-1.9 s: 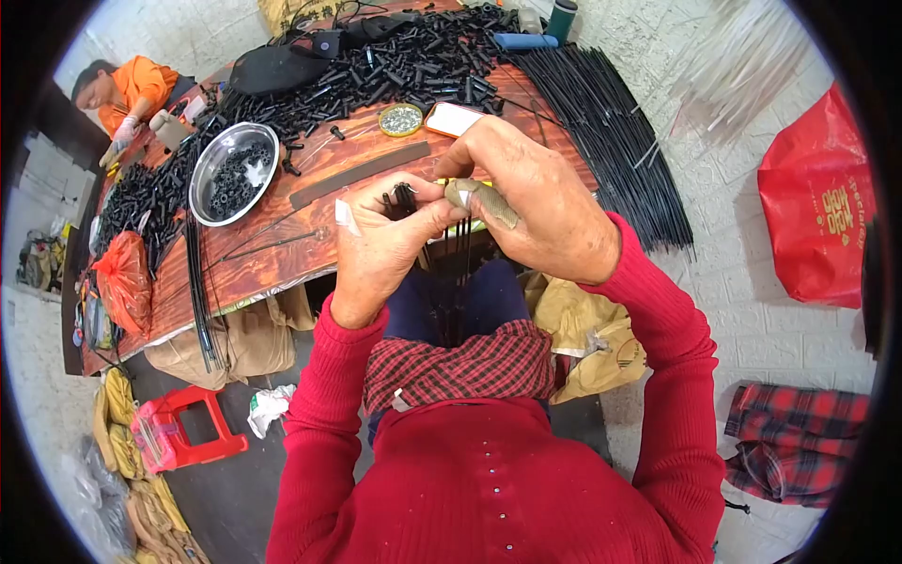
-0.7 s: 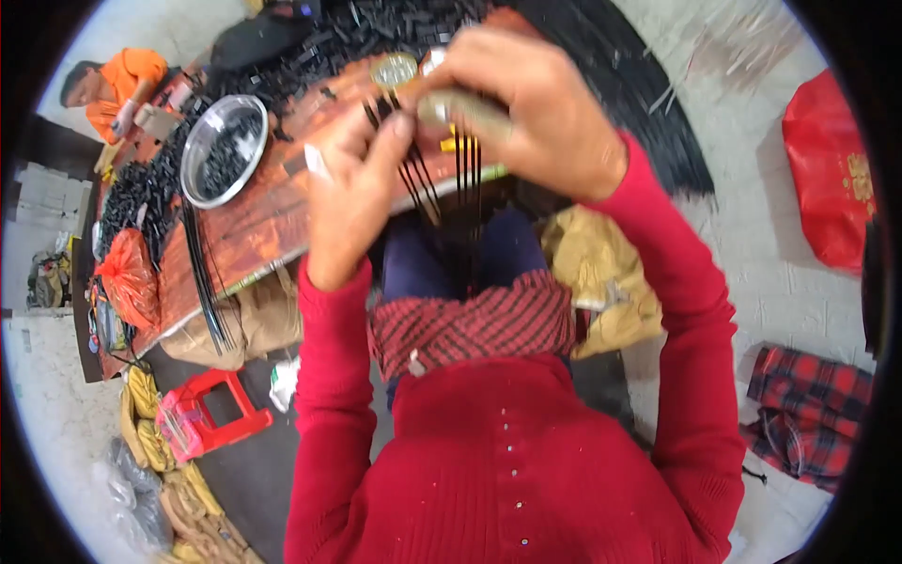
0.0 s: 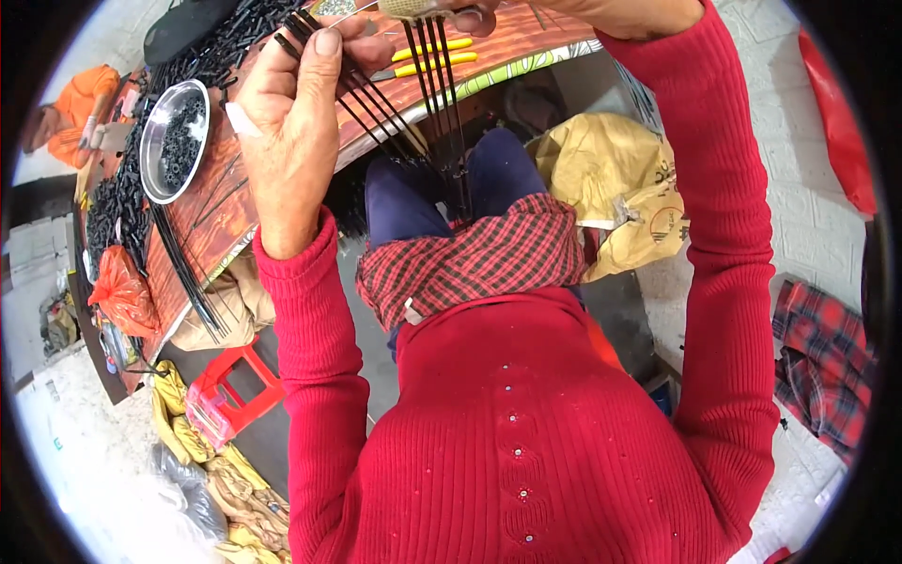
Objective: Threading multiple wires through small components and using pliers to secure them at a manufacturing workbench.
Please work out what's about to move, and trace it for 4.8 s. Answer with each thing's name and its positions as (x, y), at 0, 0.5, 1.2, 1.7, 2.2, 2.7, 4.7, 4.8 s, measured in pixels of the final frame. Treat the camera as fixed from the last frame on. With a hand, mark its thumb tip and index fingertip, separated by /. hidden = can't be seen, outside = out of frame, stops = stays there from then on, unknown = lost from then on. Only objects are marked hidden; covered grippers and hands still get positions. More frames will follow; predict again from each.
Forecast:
bundle of black umbrella ribs: (428, 120) (418, 118) (419, 108) (416, 109) (421, 113) (438, 107) (455, 50) (455, 50)
thin metal tie wire: (369, 8) (347, 20) (378, 5) outside outside outside outside outside
left hand: (328, 37)/(345, 34) (352, 28)/(352, 10) (356, 26)/(361, 22) (358, 44)/(357, 6) (372, 50)/outside (398, 44)/(418, 24) outside outside
right hand: outside/(378, 2) outside/(356, 19) (405, 17)/(382, 11) (388, 11)/(361, 11) (358, 17)/outside outside outside outside

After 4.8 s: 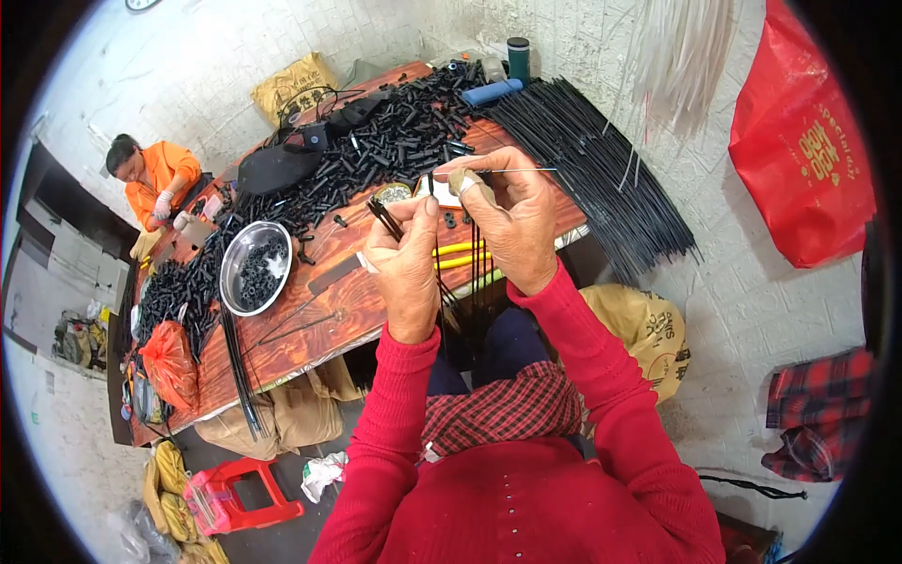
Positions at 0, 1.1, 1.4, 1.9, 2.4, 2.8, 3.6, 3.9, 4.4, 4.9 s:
bundle of black umbrella ribs: (468, 271) (462, 267) (466, 278) (467, 282) (468, 282) (472, 286) (470, 291) (467, 285) (455, 291) (448, 281)
thin metal tie wire: (493, 171) (489, 160) (496, 166) (502, 194) (501, 185) (503, 183) (504, 187) (500, 188) (474, 203) (455, 201)
left hand: (429, 205)/(427, 205) (404, 215)/(424, 179) (399, 207)/(443, 193) (428, 212)/(436, 204) (440, 217)/(443, 203) (444, 218)/(440, 206) (439, 209)/(430, 204) (437, 209)/(429, 205) (426, 217)/(420, 219) (406, 211)/(412, 208)
right hand: (461, 178)/(466, 166) (466, 167)/(443, 175) (478, 176)/(454, 189) (470, 204)/(459, 191) (470, 195)/(457, 187) (473, 194)/(455, 189) (466, 196)/(463, 181) (460, 198)/(457, 183) (441, 202)/(438, 184) (433, 211)/(411, 190)

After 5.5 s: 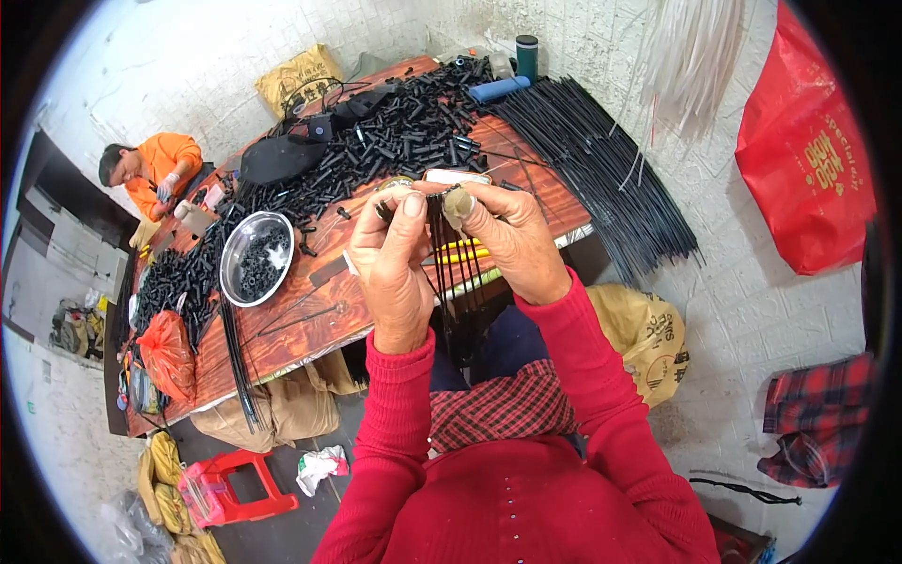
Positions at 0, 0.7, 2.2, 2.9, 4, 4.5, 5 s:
bundle of black umbrella ribs: (457, 268) (460, 280) (462, 279) (463, 299) (463, 294) (464, 282) (452, 276)
thin metal tie wire: (451, 190) (445, 197) (454, 195) (461, 224) (461, 213) (463, 210) (446, 212)
left hand: (410, 200)/(412, 196) (394, 201)/(405, 192) (396, 204)/(428, 196) (428, 242)/(435, 233) (419, 236)/(421, 221) (419, 226)/(434, 206) (399, 219)/(412, 209)
right hand: (452, 209)/(429, 184) (438, 221)/(432, 208) (480, 196)/(451, 193) (498, 219)/(455, 213) (490, 206)/(458, 208) (489, 205)/(461, 206) (473, 206)/(445, 207)

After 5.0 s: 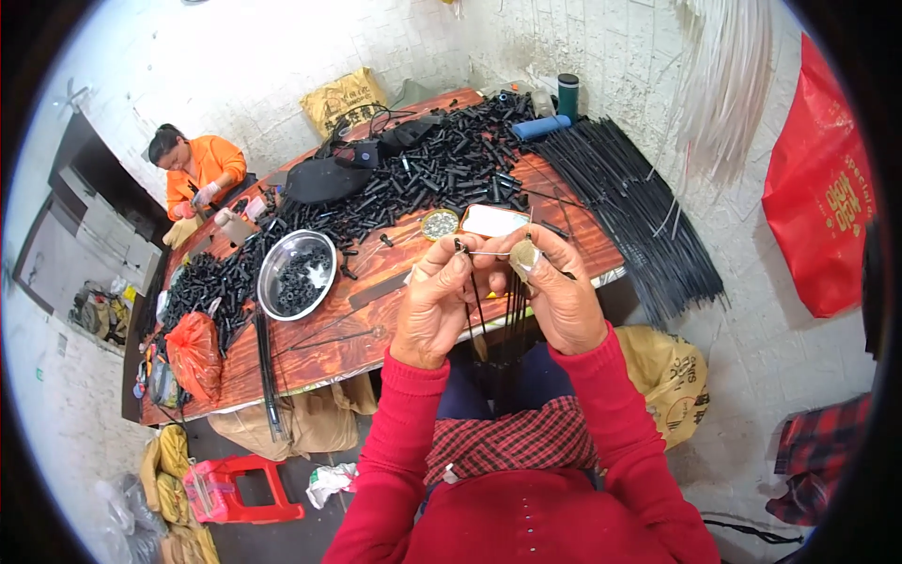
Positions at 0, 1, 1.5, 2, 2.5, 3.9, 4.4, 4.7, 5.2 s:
thin metal tie wire: (500, 254) (490, 258) (482, 253) (475, 259) (487, 252) (509, 250) (540, 241) stops
left hand: (454, 255)/(466, 247) (445, 245)/(453, 249) (449, 242)/(458, 242) (438, 229)/(459, 235) (457, 253)/(459, 230) (476, 244)/(471, 230) (484, 247)/(478, 233) (484, 246)/(480, 235) (488, 251)/(487, 238)
right hand: (526, 250)/(499, 249) (513, 255)/(484, 251) (499, 254)/(476, 255) (497, 258)/(475, 256) (506, 254)/(482, 248) (523, 254)/(517, 254) (528, 251)/(528, 251) (526, 253)/(524, 252) (511, 255)/(513, 244)

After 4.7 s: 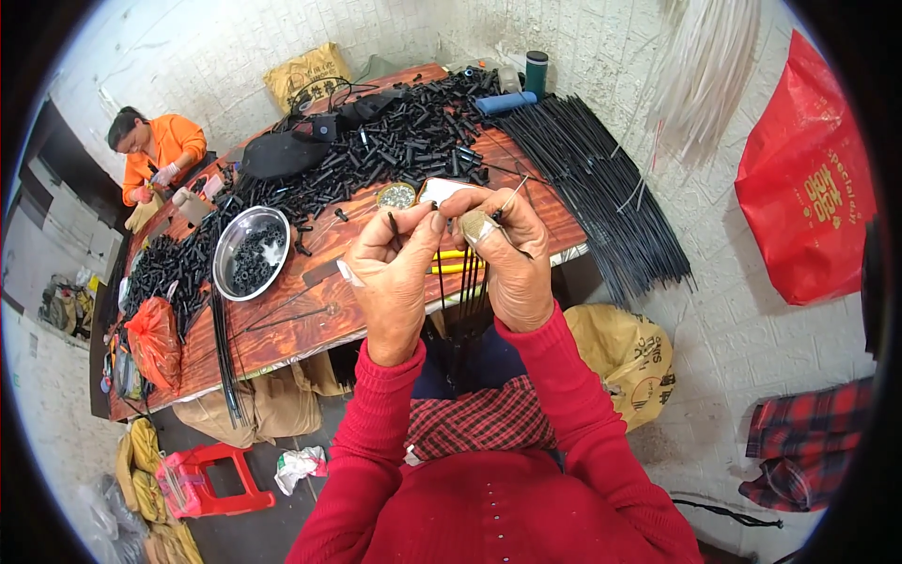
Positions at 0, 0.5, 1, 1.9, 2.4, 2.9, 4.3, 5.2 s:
bundle of black umbrella ribs: (465, 289) (459, 297) (460, 294) (449, 310) (447, 308) (443, 305) (449, 294) (419, 308)
thin metal tie wire: (493, 213) (492, 218) (479, 193) (459, 228) (459, 229) (454, 215) (454, 197) (419, 244)
left hand: (433, 217)/(429, 205) (437, 222)/(436, 209) (420, 217)/(435, 198) (414, 245)/(424, 228) (417, 252)/(422, 230) (419, 248)/(419, 228) (437, 326)/(436, 307) (399, 263)/(368, 207)
right hand: (477, 224)/(475, 223) (461, 226)/(464, 215) (477, 203)/(458, 191) (462, 242)/(441, 222) (450, 243)/(437, 225) (446, 231)/(430, 214) (438, 214)/(417, 200) (421, 259)/(399, 232)

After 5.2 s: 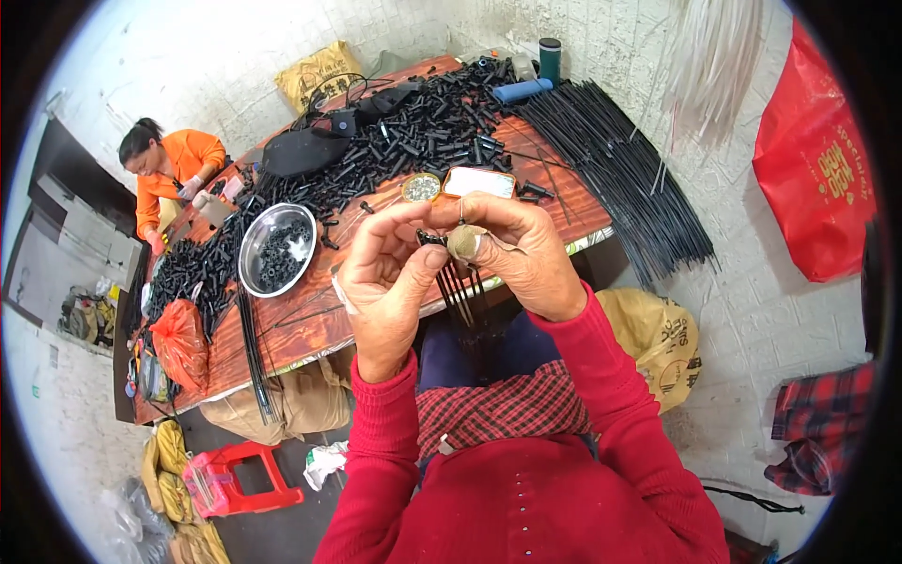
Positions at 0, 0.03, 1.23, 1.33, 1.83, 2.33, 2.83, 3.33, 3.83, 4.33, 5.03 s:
bundle of black umbrella ribs: (459, 289) (459, 291) (457, 311) (457, 310) (458, 308) (451, 298) (446, 307) (437, 313) (441, 287) (434, 282) (376, 275)
thin metal tie wire: (457, 226) (456, 228) (434, 261) (434, 260) (436, 252) (433, 234) (428, 244) (396, 294) (422, 260) (424, 247) (360, 229)
left hand: (438, 245)/(402, 192) (435, 246)/(405, 197) (408, 283)/(400, 270) (405, 280)/(401, 270) (412, 271)/(409, 253) (435, 254)/(415, 212) (426, 270)/(407, 230) (378, 331)/(351, 307) (415, 274)/(400, 255) (421, 256)/(412, 236) (348, 233)/(341, 221)
right hand: (461, 239)/(435, 215) (459, 241)/(434, 214) (454, 254)/(447, 268) (454, 253)/(444, 268) (446, 276)/(438, 255) (448, 272)/(438, 247) (445, 277)/(429, 255) (415, 342)/(411, 310) (439, 287)/(429, 272) (443, 263)/(433, 250) (375, 243)/(371, 230)

